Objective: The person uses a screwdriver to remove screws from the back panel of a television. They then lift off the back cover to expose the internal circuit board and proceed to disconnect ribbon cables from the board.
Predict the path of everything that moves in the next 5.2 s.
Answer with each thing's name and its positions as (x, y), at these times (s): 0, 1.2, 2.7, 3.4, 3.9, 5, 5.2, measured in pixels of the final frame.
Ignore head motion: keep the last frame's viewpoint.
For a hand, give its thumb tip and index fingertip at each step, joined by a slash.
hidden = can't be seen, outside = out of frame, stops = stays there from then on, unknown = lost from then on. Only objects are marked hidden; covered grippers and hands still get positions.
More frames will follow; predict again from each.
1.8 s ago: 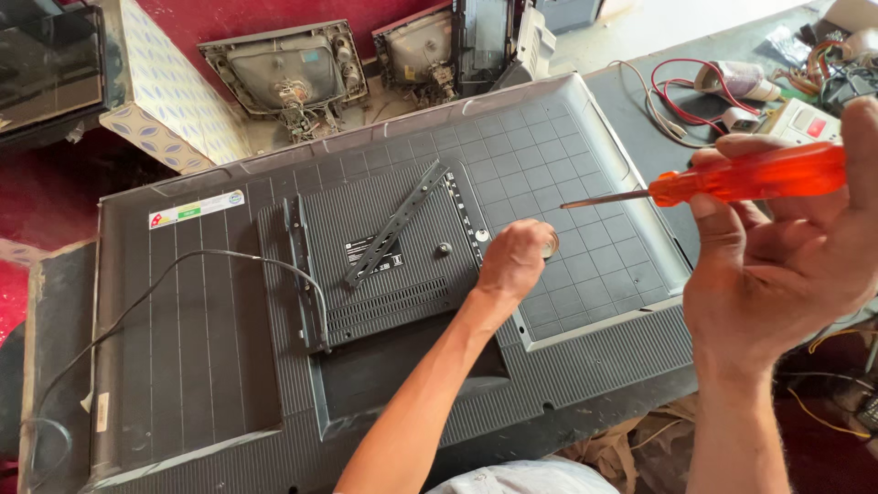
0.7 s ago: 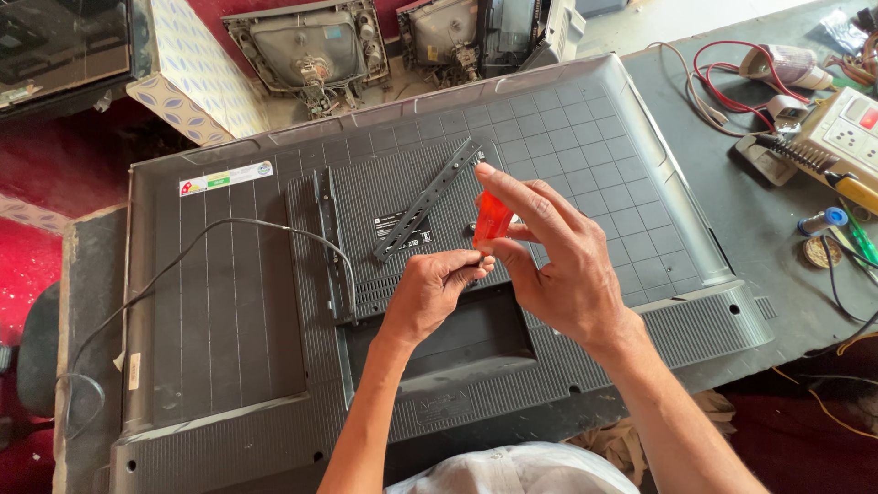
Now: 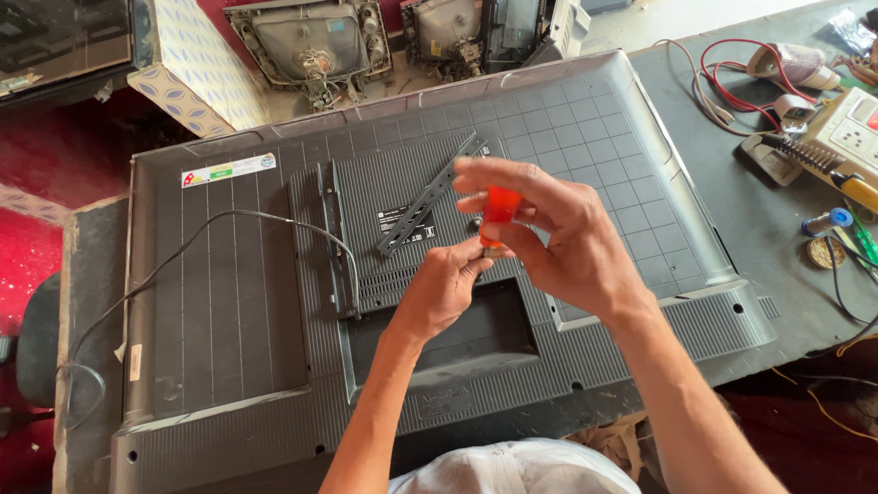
orange-handled screwdriver: (495, 222) (506, 203) (763, 157) (543, 174) (536, 173) (533, 165) (534, 161)
left hand: (491, 258)/(505, 241) (505, 262)/(499, 251) (585, 214)/(586, 217) (511, 234)/(519, 214) (509, 234)/(518, 217) (530, 228)/(524, 222) (525, 229)/(525, 222)
right hand: (488, 231)/(468, 169) (474, 227)/(488, 129) (791, 166)/(877, 102) (540, 162)/(551, 101) (518, 173)/(543, 104) (509, 169)/(517, 88) (507, 174)/(523, 82)

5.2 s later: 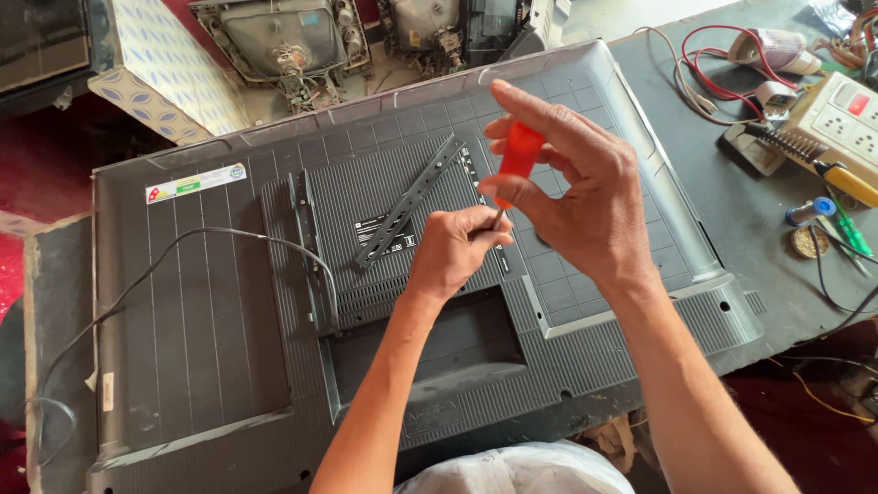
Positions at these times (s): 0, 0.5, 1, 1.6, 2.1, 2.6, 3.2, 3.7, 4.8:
orange-handled screwdriver: (512, 173) (535, 183) (699, 130) (535, 150) (527, 147) (526, 138) (524, 140) (520, 136) (534, 136)
left hand: (508, 234)/(508, 227) (495, 251)/(487, 244) (552, 228)/(555, 229) (509, 198)/(512, 177) (508, 195)/(509, 182) (507, 193)/(507, 180) (519, 187)/(516, 183) (518, 188)/(517, 172) (486, 221)/(491, 219)
right hand: (484, 186)/(496, 89) (538, 173)/(555, 68) (718, 130)/(800, 57) (539, 132)/(545, 69) (525, 129)/(533, 72) (505, 137)/(528, 74) (501, 148)/(504, 66) (497, 137)/(508, 59) (525, 143)/(544, 53)

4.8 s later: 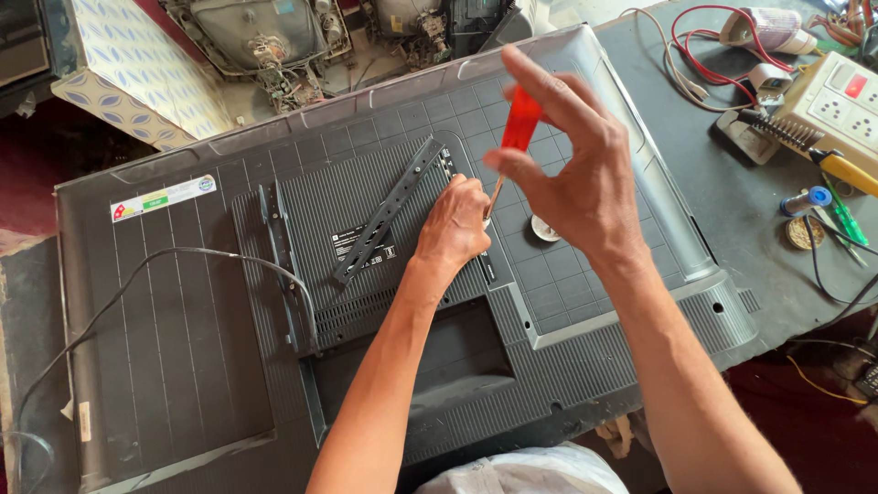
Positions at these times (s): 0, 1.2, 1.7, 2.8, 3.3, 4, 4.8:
orange-handled screwdriver: (513, 145) (605, 157) (247, 250) (170, 267) (149, 272) (107, 273) (114, 278)
black power cord: (119, 295) (119, 295) (83, 323) (88, 401) stops
left hand: (475, 224)/(480, 222) (462, 240)/(471, 232) (256, 296)/(251, 280) (288, 327)/(224, 298) (243, 289)/(226, 251) (244, 269)/(241, 245) (245, 278)/(232, 259)
right hand: (504, 152)/(518, 56) (656, 170)/(677, 121) (272, 232)/(269, 195) (180, 261)/(171, 223) (151, 277)/(137, 240) (119, 270)/(27, 211) (112, 274)/(29, 227)

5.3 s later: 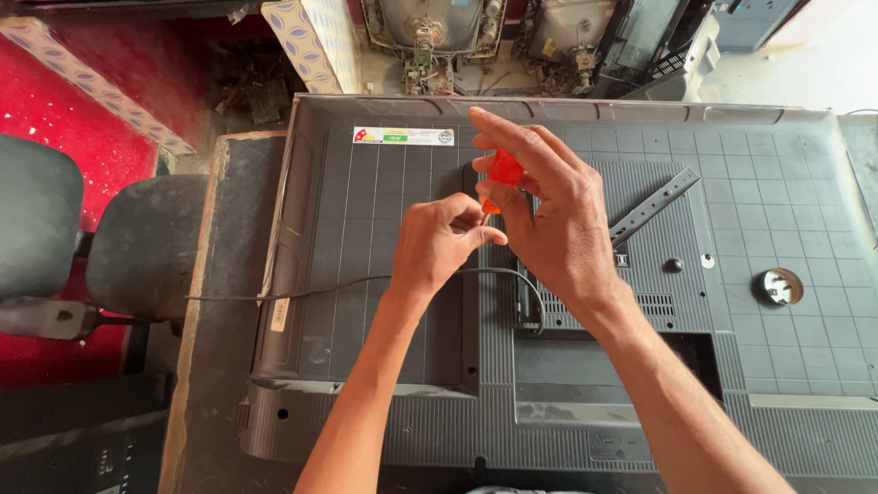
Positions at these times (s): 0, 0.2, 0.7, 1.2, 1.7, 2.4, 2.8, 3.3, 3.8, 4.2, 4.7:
orange-handled screwdriver: (498, 187) (504, 183) (506, 185) (490, 186) (494, 188) (480, 188) (487, 194) (488, 198) (497, 185) (514, 196) (503, 196)
left hand: (499, 233)/(482, 213) (465, 228)/(473, 199) (466, 272)/(447, 214) (470, 290)/(425, 221) (469, 289)/(426, 220) (477, 236)/(476, 206) (481, 231)/(484, 217) (482, 229)/(483, 216) (479, 230)/(485, 197) (443, 273)/(429, 210) (446, 284)/(426, 220)
right hand: (484, 184)/(475, 106) (496, 172)/(495, 90) (499, 175)/(500, 95) (489, 177)/(490, 108) (488, 176)/(502, 99) (478, 185)/(469, 114) (460, 198)/(479, 126) (468, 196)/(473, 123) (496, 197)/(496, 103) (520, 185)/(545, 99) (503, 184)/(522, 103)

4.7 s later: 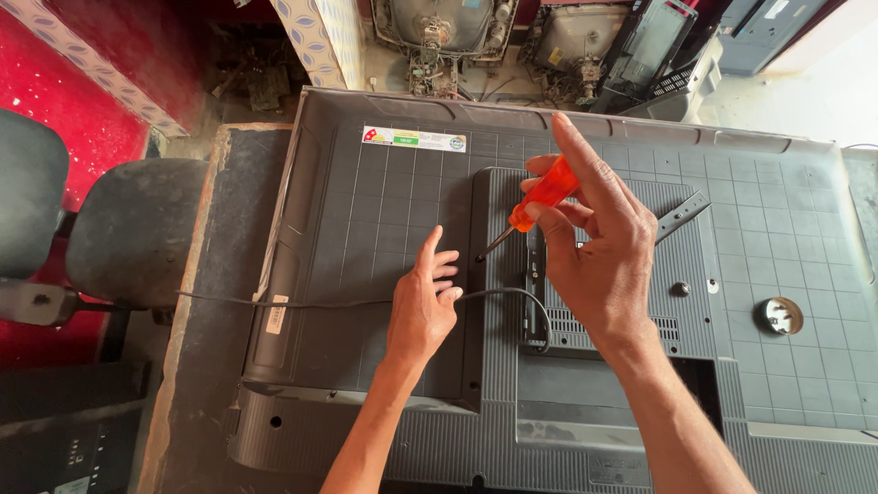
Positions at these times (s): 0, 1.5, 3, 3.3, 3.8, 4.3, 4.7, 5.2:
orange-handled screwdriver: (530, 211) (522, 204) outside outside (698, 103) (580, 96) (560, 93) (534, 81)
left hand: (452, 291)/(437, 225) (506, 250)/(497, 228) (764, 317)/(787, 317) (740, 291)/(759, 276) (507, 207)/(475, 159) (509, 214)/(479, 144) (511, 209)/(481, 137) (514, 164)/(519, 127)
right hand: (529, 198)/(561, 119) (488, 213)/(499, 128) outside outside (698, 115)/(798, 45) (589, 121)/(625, 34) (551, 110)/(588, 42) (526, 110)/(529, 52)

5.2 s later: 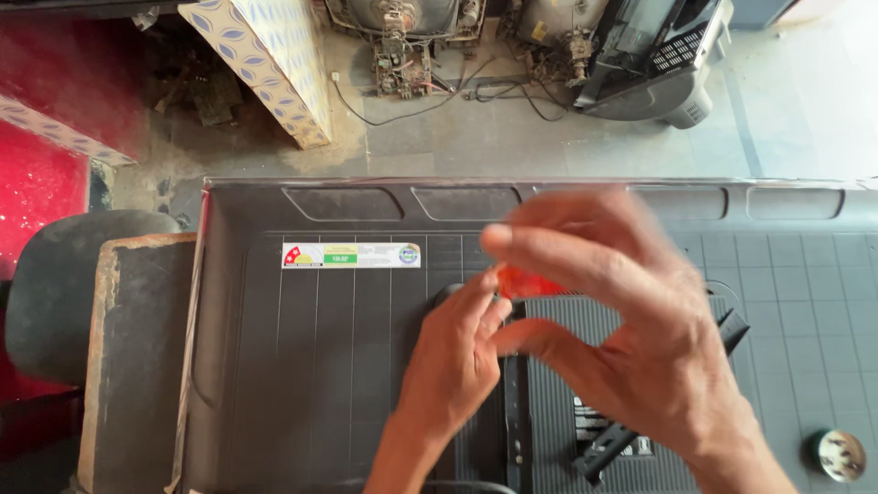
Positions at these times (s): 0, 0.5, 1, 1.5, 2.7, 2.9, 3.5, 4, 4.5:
orange-handled screwdriver: (521, 281) (536, 273) (542, 272) (543, 272) outside outside outside (792, 258) (772, 258)
left hand: (502, 308)/(507, 259) (523, 292)/(529, 268) (532, 295)/(514, 275) (530, 298)/(510, 277) (776, 448)/(810, 445) (851, 465)/(868, 470) (597, 305)/(628, 240) (564, 323)/(622, 253) (561, 325)/(619, 252)
right hand: (509, 324)/(509, 235) (505, 292)/(515, 188) (501, 286)/(511, 184) (507, 291)/(524, 187) outside outside outside (810, 266)/outside (775, 267)/(846, 187)

